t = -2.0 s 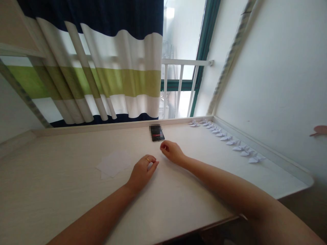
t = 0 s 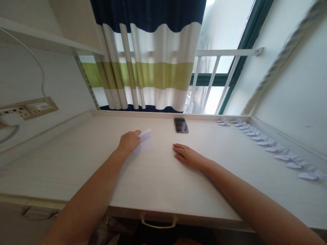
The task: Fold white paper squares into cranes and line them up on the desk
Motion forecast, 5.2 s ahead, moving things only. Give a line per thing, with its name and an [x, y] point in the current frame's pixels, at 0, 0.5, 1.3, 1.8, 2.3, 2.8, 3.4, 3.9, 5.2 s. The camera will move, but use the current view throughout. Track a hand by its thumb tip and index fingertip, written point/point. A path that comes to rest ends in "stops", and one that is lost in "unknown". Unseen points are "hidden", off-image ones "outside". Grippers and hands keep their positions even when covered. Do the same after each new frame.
white paper square: [144, 138] [159, 137] [180, 139] [183, 144] [181, 151] [185, 157] [183, 149] [186, 154] [185, 155]
left hand: [138, 138]/[140, 132] [156, 136]/[154, 132] [176, 135]/[176, 136] [169, 135]/[175, 139] [177, 146]/[178, 145] [182, 152]/[178, 145] [179, 146]/[171, 138] [181, 149]/[174, 140] [179, 147]/[178, 147]
right hand: [175, 156]/[171, 149] [173, 146]/[171, 144] [186, 141]/[183, 140] [186, 142]/[181, 142] [183, 151]/[178, 148] [183, 149]/[181, 152] [180, 147]/[182, 149] [181, 143]/[181, 149] [180, 146]/[184, 151]

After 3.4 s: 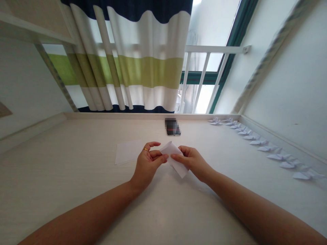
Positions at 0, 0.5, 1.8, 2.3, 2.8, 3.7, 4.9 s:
white paper square: [175, 159] [178, 165] [177, 166] [179, 168] [179, 169] [178, 166] [170, 162]
left hand: [169, 154]/[160, 145] [171, 158]/[163, 147] [170, 155]/[168, 156] [170, 155]/[168, 157] [170, 156]/[169, 158] [168, 155]/[165, 157] [162, 148]/[160, 151]
right hand: [171, 155]/[173, 157] [172, 151]/[172, 157] [171, 154]/[176, 159] [173, 152]/[175, 159] [175, 149]/[176, 155] [173, 150]/[176, 158] [174, 154]/[176, 161]

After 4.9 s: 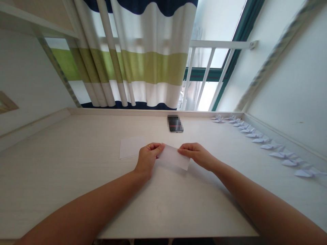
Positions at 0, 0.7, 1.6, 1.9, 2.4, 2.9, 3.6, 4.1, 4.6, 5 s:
white paper square: [174, 157] [174, 156] [176, 159] [182, 152] [175, 161] [172, 153] [172, 157] [175, 156] [176, 154] [174, 160]
left hand: [166, 144]/[164, 147] [167, 143]/[165, 145] [169, 151]/[169, 155] [163, 146]/[162, 149] [175, 152]/[174, 155] [171, 145]/[170, 147] [170, 145]/[169, 141] [171, 146]/[170, 147] [172, 147]/[172, 149] [170, 147]/[169, 150]
right hand: [178, 150]/[180, 157] [178, 147]/[179, 153] [181, 150]/[180, 154] [190, 141]/[188, 146] [180, 146]/[178, 146] [173, 150]/[173, 153] [175, 155]/[168, 143] [176, 153]/[169, 147] [177, 151]/[174, 157] [177, 155]/[167, 148]

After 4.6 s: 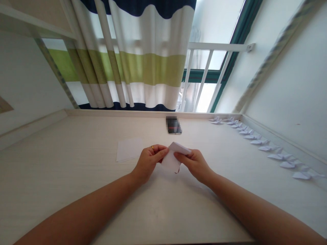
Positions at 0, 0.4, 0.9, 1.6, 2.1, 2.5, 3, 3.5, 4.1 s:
white paper square: [174, 157] [172, 162] [175, 156] [176, 154] [177, 155] [177, 154] [177, 155] [179, 158] [180, 161]
left hand: [170, 149]/[170, 151] [168, 149]/[167, 153] [172, 152]/[172, 154] [173, 156]/[171, 155] [171, 154]/[171, 155] [172, 155]/[171, 155] [171, 154]/[169, 156] [173, 155]/[169, 158] [176, 159]/[173, 157]
right hand: [175, 154]/[171, 159] [175, 158]/[165, 151] [184, 155]/[169, 145] [177, 150]/[179, 155] [177, 150]/[179, 155] [177, 150]/[179, 155] [177, 151]/[179, 155] [180, 149]/[178, 150] [178, 151]/[177, 154]

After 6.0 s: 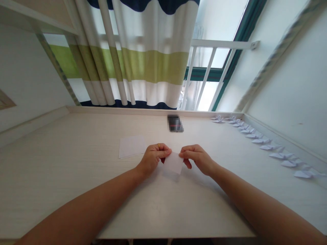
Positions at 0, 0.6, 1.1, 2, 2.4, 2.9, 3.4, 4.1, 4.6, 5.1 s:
white paper square: [174, 163] [174, 160] [173, 158] [176, 157] [174, 156] [175, 156] [174, 154] [172, 161] [174, 161] [171, 163]
left hand: [173, 150]/[169, 155] [171, 152]/[170, 152] [172, 158]/[173, 155] [171, 157]/[175, 153] [172, 161]/[171, 153] [172, 166]/[170, 151] [172, 154]/[171, 153] [174, 154]/[172, 149] [174, 151]/[173, 156] [172, 150]/[171, 154]
right hand: [180, 154]/[183, 162] [176, 152]/[175, 153] [175, 156]/[170, 154] [181, 154]/[182, 157] [179, 160]/[182, 158] [177, 164]/[181, 158] [176, 157]/[180, 158] [178, 152]/[174, 150] [180, 149]/[175, 150] [181, 155]/[173, 154]

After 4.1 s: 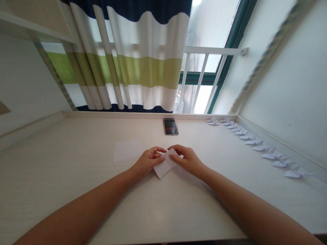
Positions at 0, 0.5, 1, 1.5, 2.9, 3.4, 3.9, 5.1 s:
white paper square: [166, 164] [167, 164] [164, 166] [166, 165] [164, 169] [163, 169] [164, 171] [161, 167]
left hand: [167, 157]/[166, 152] [167, 154]/[167, 159] [166, 153]/[165, 157] [165, 151]/[164, 158] [168, 157]/[166, 158] [167, 157]/[166, 159] [168, 159]/[166, 161] [165, 155]/[163, 156]
right hand: [171, 155]/[168, 153] [173, 152]/[169, 153] [175, 158]/[166, 157] [176, 157]/[166, 159] [167, 157]/[170, 161] [167, 157]/[169, 162] [167, 159]/[170, 163] [173, 158]/[175, 159]

